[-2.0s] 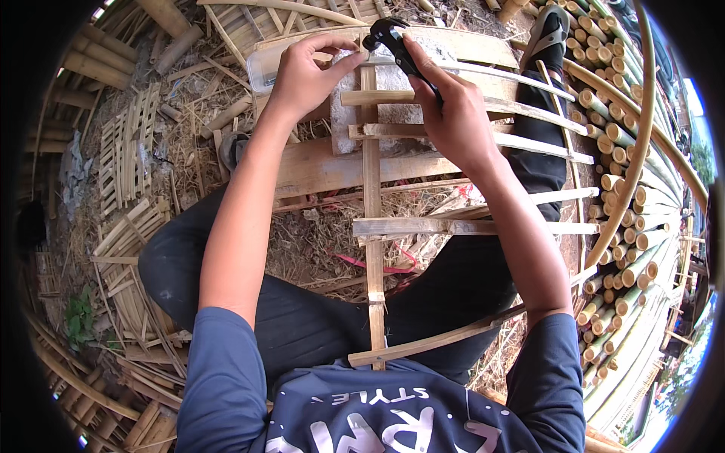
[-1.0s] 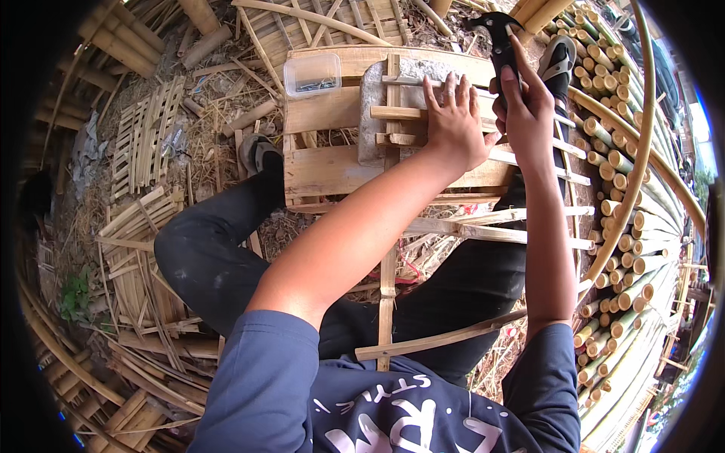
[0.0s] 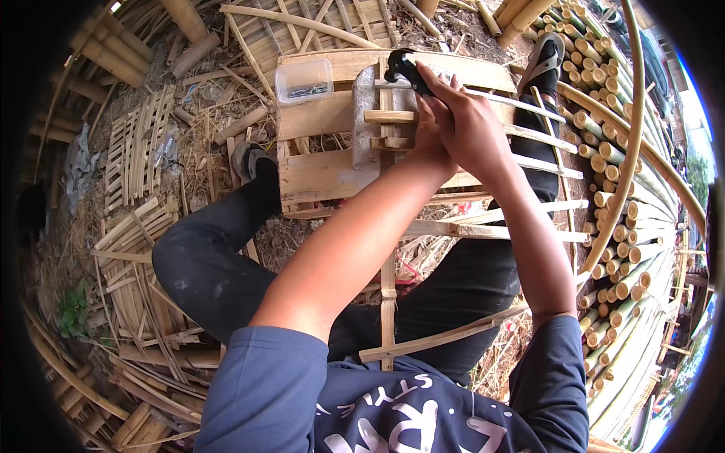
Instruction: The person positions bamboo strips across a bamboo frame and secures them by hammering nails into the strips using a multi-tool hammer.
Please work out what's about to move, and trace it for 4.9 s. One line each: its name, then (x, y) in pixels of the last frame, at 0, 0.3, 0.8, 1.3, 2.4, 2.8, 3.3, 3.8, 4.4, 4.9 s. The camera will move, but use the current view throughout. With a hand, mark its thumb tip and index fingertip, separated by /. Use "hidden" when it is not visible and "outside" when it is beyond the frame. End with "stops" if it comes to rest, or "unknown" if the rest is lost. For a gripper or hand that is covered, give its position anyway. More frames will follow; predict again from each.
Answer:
black multi-tool hammer: (415, 78) (430, 66) (428, 71) (432, 72) (593, 168) (565, 123) (530, 106) (518, 105) (510, 106) (503, 110)
left hand: (469, 135)/(469, 94) (469, 127)/(472, 92) (463, 129)/(461, 89) (478, 138)/(467, 88) (489, 136)/(465, 86) (468, 107)/(458, 81) (397, 96)/(406, 92) (401, 65)/(398, 60) (381, 82)/(389, 69) (385, 75)/(381, 70)
right hand: (432, 102)/(418, 59) (442, 92)/(438, 52) (433, 104)/(439, 67) (441, 101)/(451, 67) (580, 175)/(582, 170) (553, 135)/(560, 124) (517, 119)/(525, 107) (508, 119)/(515, 110) (499, 120)/(507, 110) (494, 126)/(501, 115)

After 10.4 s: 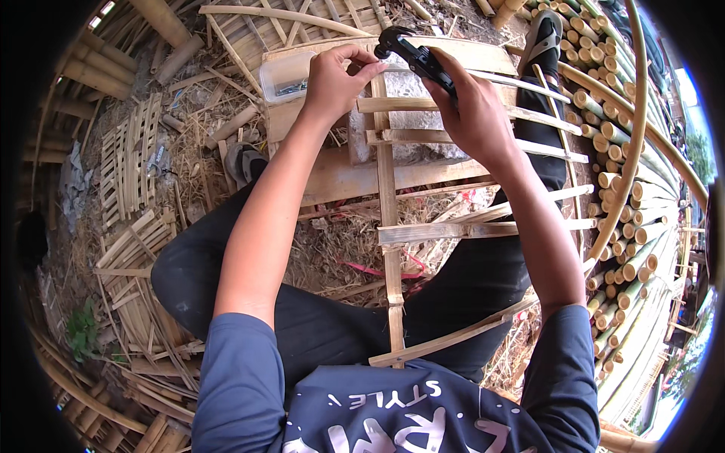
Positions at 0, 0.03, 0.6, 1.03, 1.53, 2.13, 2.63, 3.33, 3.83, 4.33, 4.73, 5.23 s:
black multi-tool hammer: (421, 60) (421, 59) (426, 60) (413, 59) (434, 59) (426, 57) (409, 62) (409, 58) (416, 66) (432, 51) (413, 61) (424, 40)
right hand: (430, 83)/(435, 52) (431, 83)/(435, 53) (431, 83)/(437, 54) (423, 85)/(428, 39) (435, 88)/(442, 36) (427, 87)/(430, 39) (420, 91)/(410, 48) (420, 81)/(414, 40) (427, 90)/(424, 48) (434, 82)/(453, 25) (424, 100)/(432, 39) (431, 91)/(438, 34)

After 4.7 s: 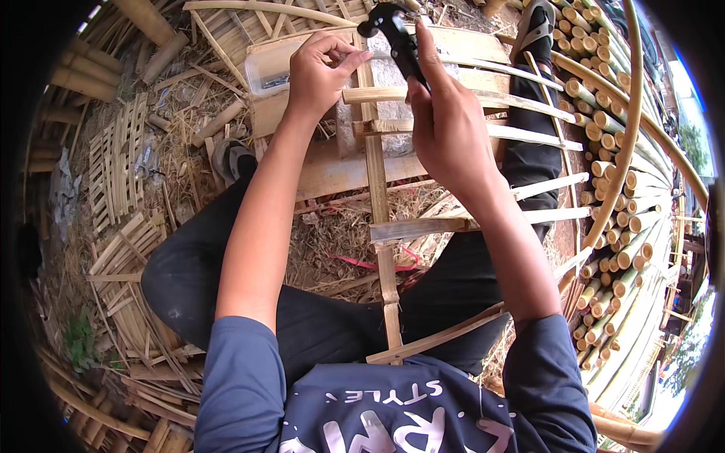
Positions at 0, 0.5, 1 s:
black multi-tool hammer: (403, 48) (415, 26) (479, 39)
right hand: (416, 89)/(423, 25) (422, 79)/(430, 19) (480, 75)/(493, 23)

